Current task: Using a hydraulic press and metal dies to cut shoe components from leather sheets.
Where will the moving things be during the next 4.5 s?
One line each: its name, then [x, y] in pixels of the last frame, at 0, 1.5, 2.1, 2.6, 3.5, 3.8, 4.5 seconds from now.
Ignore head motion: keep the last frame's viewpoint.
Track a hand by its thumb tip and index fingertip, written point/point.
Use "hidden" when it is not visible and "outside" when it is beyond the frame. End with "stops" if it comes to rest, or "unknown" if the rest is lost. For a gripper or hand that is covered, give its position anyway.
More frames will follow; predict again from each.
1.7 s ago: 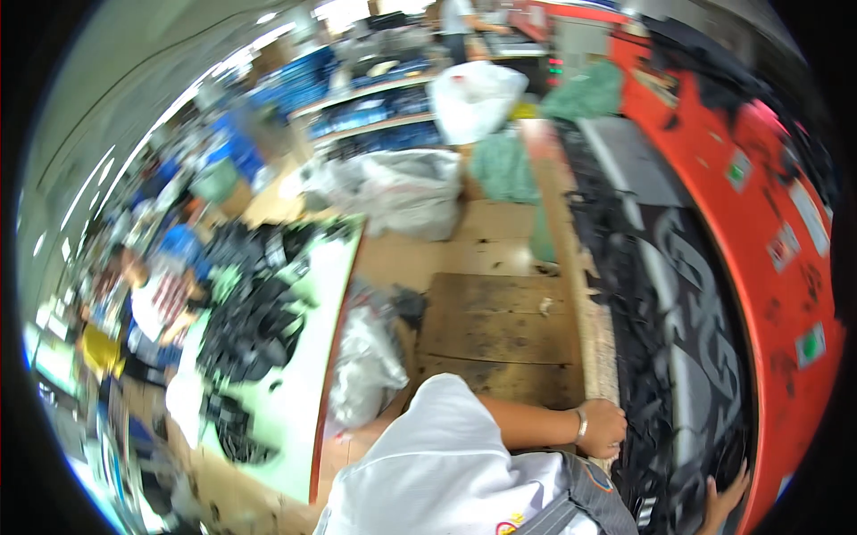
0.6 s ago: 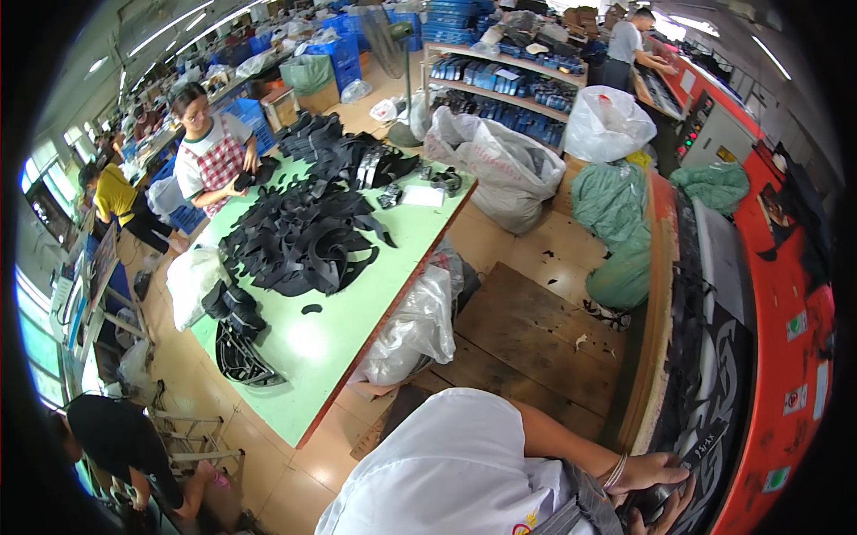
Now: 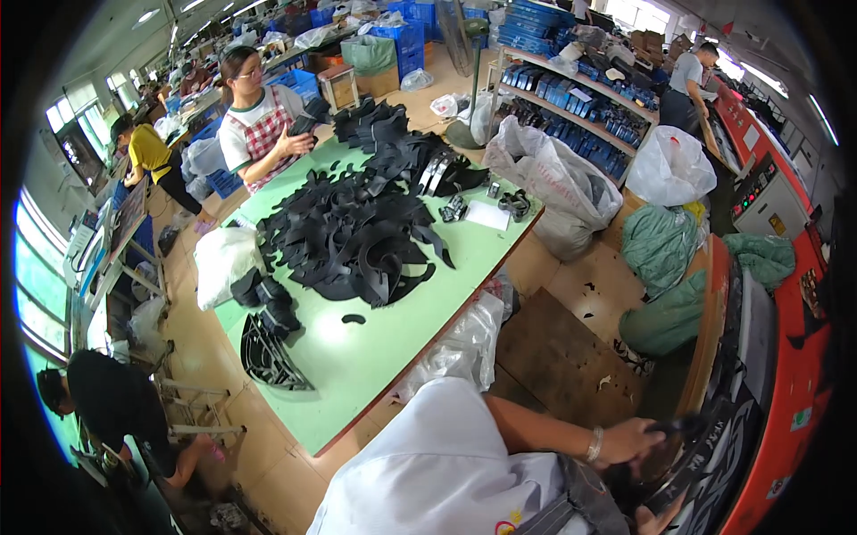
large metal frame cutting die: [686, 457] [683, 479] [682, 484] [700, 467] stops
small curved metal cutting die: hidden outside outside outside [730, 424] [744, 408] [745, 360]
left hand: [665, 436]/[661, 446] [679, 436]/[683, 435] [675, 461]/[685, 461] [709, 429]/[713, 430] [719, 396]/[723, 401] [737, 347]/[741, 350] [728, 353]/[730, 355]
right hand: [655, 512]/[687, 485] [651, 470]/[666, 469] outside outside [709, 433]/[718, 443] [724, 412]/[728, 424] [725, 368]/[736, 374]

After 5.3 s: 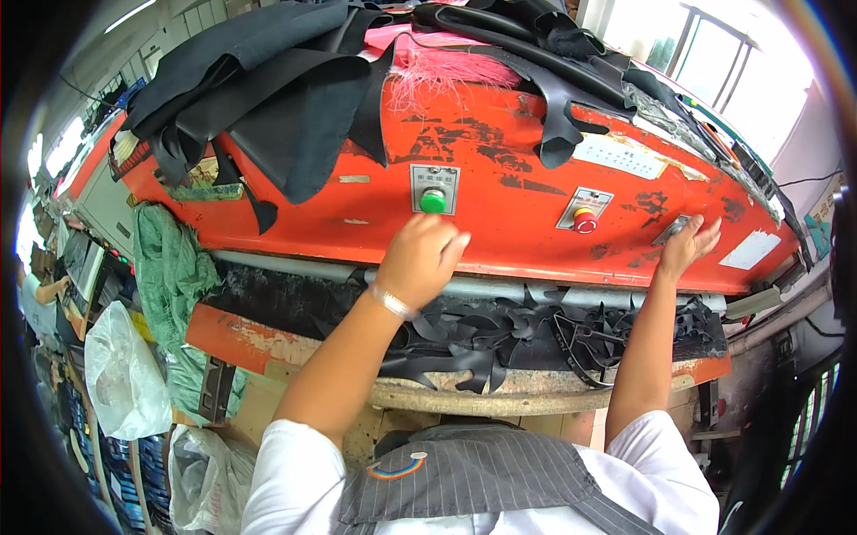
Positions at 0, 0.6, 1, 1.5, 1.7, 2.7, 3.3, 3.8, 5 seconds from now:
small curved metal cutting die: [410, 277] [411, 271] [399, 266] [397, 256] [396, 254] hidden [400, 232] [403, 220] [668, 277]
left hand: [460, 246]/[446, 257] [425, 390]/[414, 393] [387, 292]/[390, 272] [395, 293]/[386, 258] [394, 294]/[388, 259] [410, 345]/[399, 352] [384, 367]/[374, 371] [383, 313]/[385, 273] [506, 368]/[500, 352]
right hand: [699, 218]/[717, 220] [426, 284]/[434, 262] [411, 284]/[415, 262] [402, 252]/[412, 240] [399, 250]/[411, 240] [641, 230]/[658, 225] [376, 247]/[404, 237] [385, 240]/[395, 231] [662, 286]/[666, 270]

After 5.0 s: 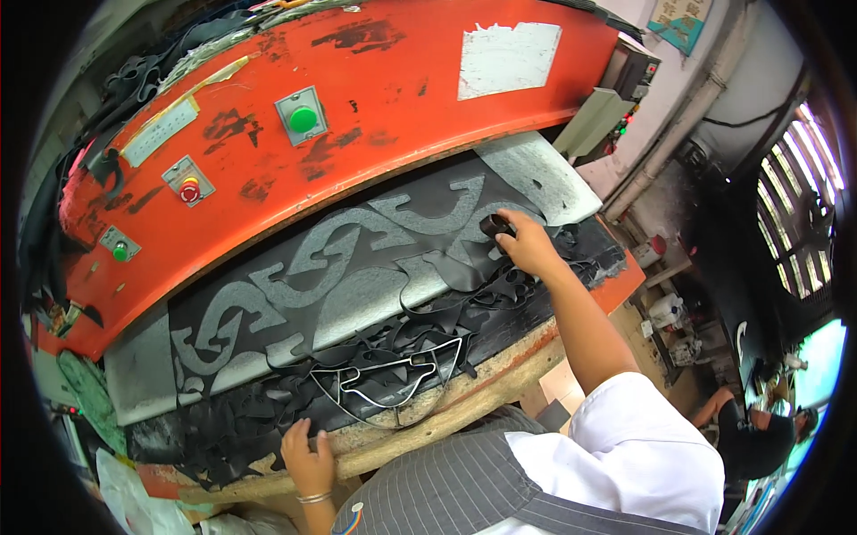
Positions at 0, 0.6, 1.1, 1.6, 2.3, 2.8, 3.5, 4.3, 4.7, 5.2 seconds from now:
small curved metal cutting die: [497, 226] [372, 255] [371, 250] [370, 257] [370, 257] [370, 257] [469, 179] [512, 192] [508, 191] [504, 190]
left hand: [326, 436]/[313, 423] [301, 412]/[293, 403] [357, 287]/[328, 252] [273, 292]/[257, 277] [337, 440]/[333, 449] [366, 445]/[359, 453] [361, 440]/[351, 443] [236, 387]/[237, 384] [138, 331]/[117, 329] [365, 449]/[361, 455]
right hand: [498, 238]/[497, 212] [393, 276]/[385, 236] [389, 272]/[389, 224] [405, 279]/[415, 227] [467, 382]/[480, 361] [471, 406]/[473, 375] [465, 196]/[474, 183] [487, 211]/[501, 177] [316, 202]/[335, 170] [437, 297]/[442, 279]

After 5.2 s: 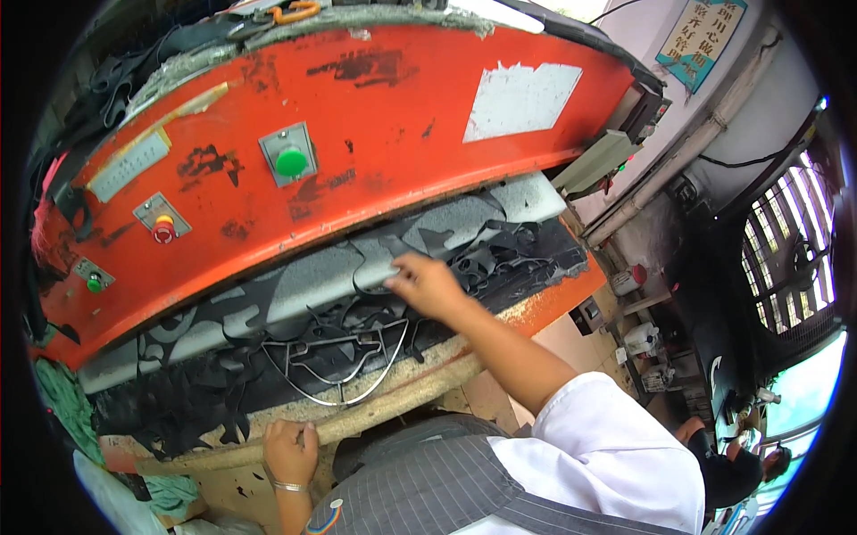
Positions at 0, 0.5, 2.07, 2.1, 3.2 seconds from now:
small curved metal cutting die: [465, 185] [462, 186] hidden hidden [407, 206]
left hand: [310, 429]/[306, 435] [319, 394]/[312, 397] [129, 278]/[112, 276] [122, 282]/[102, 285] [344, 426]/[339, 431]
right hand: [390, 281]/[397, 265] [458, 193]/[473, 172] [348, 202]/[360, 166] [328, 203]/[344, 170] [416, 250]/[424, 229]

